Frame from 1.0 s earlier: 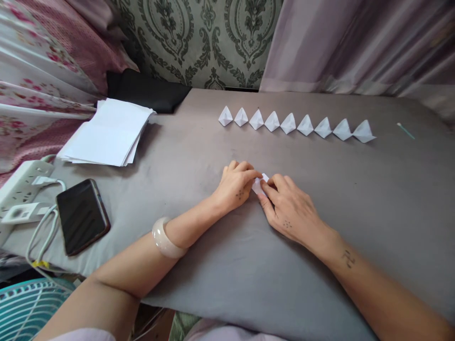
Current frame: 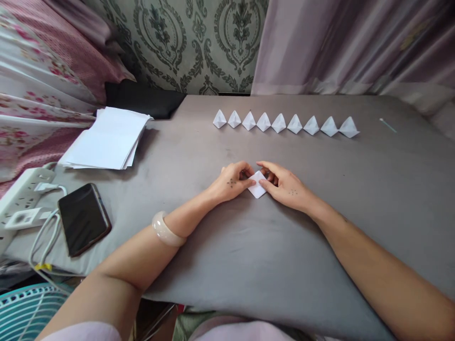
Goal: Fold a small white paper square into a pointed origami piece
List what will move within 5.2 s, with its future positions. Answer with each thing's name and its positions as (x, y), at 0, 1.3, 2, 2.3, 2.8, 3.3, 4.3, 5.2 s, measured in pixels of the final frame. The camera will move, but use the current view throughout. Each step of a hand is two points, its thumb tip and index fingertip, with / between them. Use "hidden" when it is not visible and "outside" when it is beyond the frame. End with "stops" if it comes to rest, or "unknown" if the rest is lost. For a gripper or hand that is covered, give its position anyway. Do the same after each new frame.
small white folded origami paper: (257, 185) (259, 174) (255, 174) (254, 174) (255, 174) (255, 174) (255, 174) (251, 175)
left hand: (257, 182)/(254, 178) (254, 175)/(251, 178) (249, 176)/(247, 180) (248, 174)/(245, 177) (250, 174)/(241, 179) (249, 176)/(242, 179) (249, 178)/(242, 179) (241, 161)/(243, 174)
right hand: (262, 181)/(255, 166) (268, 176)/(261, 178) (264, 177)/(260, 182) (263, 176)/(264, 181) (261, 177)/(267, 181) (261, 181)/(268, 182) (263, 177)/(277, 182) (243, 192)/(244, 176)

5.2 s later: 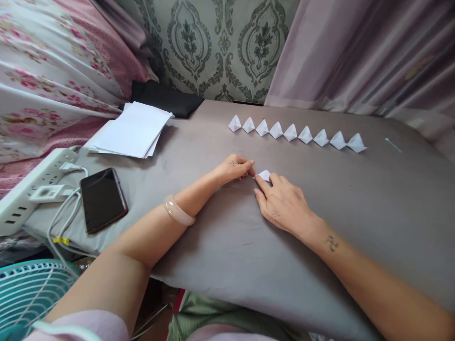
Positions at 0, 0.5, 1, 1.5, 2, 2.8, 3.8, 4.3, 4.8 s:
small white folded origami paper: (264, 176) (263, 176) (265, 175) (267, 174) (269, 176) (277, 172) (280, 169) (274, 168) (274, 170)
left hand: (255, 162)/(256, 175) (253, 173)/(258, 176) (262, 184)/(262, 180) (259, 186)/(263, 184) (266, 177)/(265, 182) (277, 177)/(269, 172) (277, 176)/(275, 173) (275, 173)/(271, 170) (274, 175)/(269, 172)
right hand: (257, 191)/(257, 177) (261, 192)/(256, 177) (271, 194)/(266, 181) (271, 192)/(266, 181) (281, 187)/(268, 182) (288, 177)/(289, 168) (294, 183)/(289, 169) (287, 188)/(278, 170) (286, 185)/(274, 176)

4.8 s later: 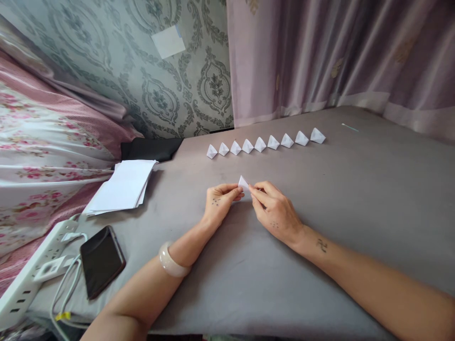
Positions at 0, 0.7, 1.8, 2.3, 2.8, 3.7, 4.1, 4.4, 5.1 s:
small white folded origami paper: (244, 184) (252, 190) (248, 190) (248, 189) (254, 201) (255, 193) (252, 187) (255, 193) (253, 197)
left hand: (245, 188)/(243, 186) (243, 183)/(253, 190) (250, 196)/(244, 191) (250, 193)/(244, 181) (255, 201)/(255, 192) (255, 200)/(254, 203) (253, 193)/(249, 200) (249, 189)/(246, 202) (251, 202)/(253, 200)
right hand: (256, 194)/(245, 189) (256, 190)/(253, 194) (251, 191)/(253, 192) (250, 191)/(248, 190) (253, 196)/(250, 200) (253, 186)/(254, 196) (255, 179)/(251, 190) (254, 190)/(256, 197) (263, 197)/(253, 198)

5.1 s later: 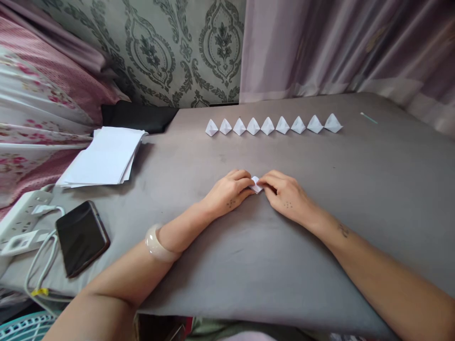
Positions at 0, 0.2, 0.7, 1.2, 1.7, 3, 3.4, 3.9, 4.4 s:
small white folded origami paper: (256, 185) (256, 185) (256, 184) (255, 185) (255, 185) (255, 173) (254, 179) (254, 178) (252, 183)
left hand: (255, 190)/(256, 188) (255, 190)/(256, 192) (253, 188)/(254, 191) (252, 183)/(250, 187) (252, 183)/(244, 178) (253, 177)/(250, 176) (250, 180)/(252, 179) (251, 182)/(247, 184) (248, 192)/(248, 192)
right hand: (267, 186)/(256, 186) (267, 191)/(255, 190) (261, 189)/(256, 191) (261, 183)/(259, 188) (256, 185)/(265, 186) (254, 181)/(258, 169) (261, 182)/(256, 179) (261, 181)/(261, 183) (257, 190)/(257, 189)

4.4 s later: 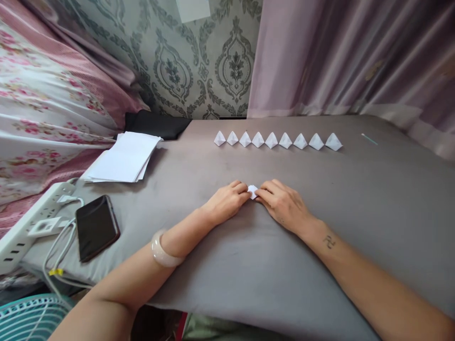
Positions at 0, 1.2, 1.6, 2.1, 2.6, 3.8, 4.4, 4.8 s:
left hand: (249, 199)/(249, 199) (248, 192)/(247, 197) (247, 195)/(244, 195) (248, 194)/(247, 192) (254, 196)/(252, 195) (235, 192)/(239, 190) (243, 193)/(243, 195) (246, 190)/(246, 193)
right hand: (257, 198)/(257, 197) (253, 191)/(256, 195) (246, 196)/(256, 195) (251, 196)/(258, 193) (254, 201)/(255, 194) (269, 200)/(266, 197) (266, 197)/(263, 199) (264, 199)/(262, 195)

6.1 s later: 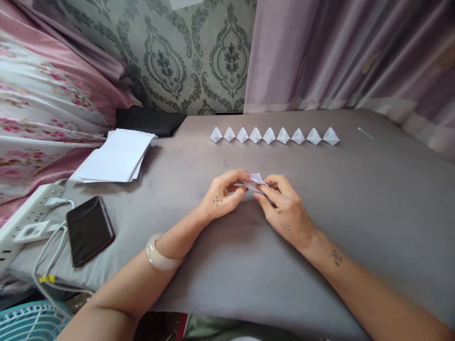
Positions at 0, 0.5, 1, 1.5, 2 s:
small white folded origami paper: (255, 183) (248, 188) (250, 192) stops
left hand: (248, 186)/(252, 182) (247, 181)/(242, 168) (255, 184)/(253, 183) (248, 182)/(251, 180) (244, 180)/(251, 179)
right hand: (260, 195)/(252, 189) (257, 188)/(263, 188) (255, 191)/(255, 194) (258, 191)/(254, 191) (257, 187)/(250, 185)

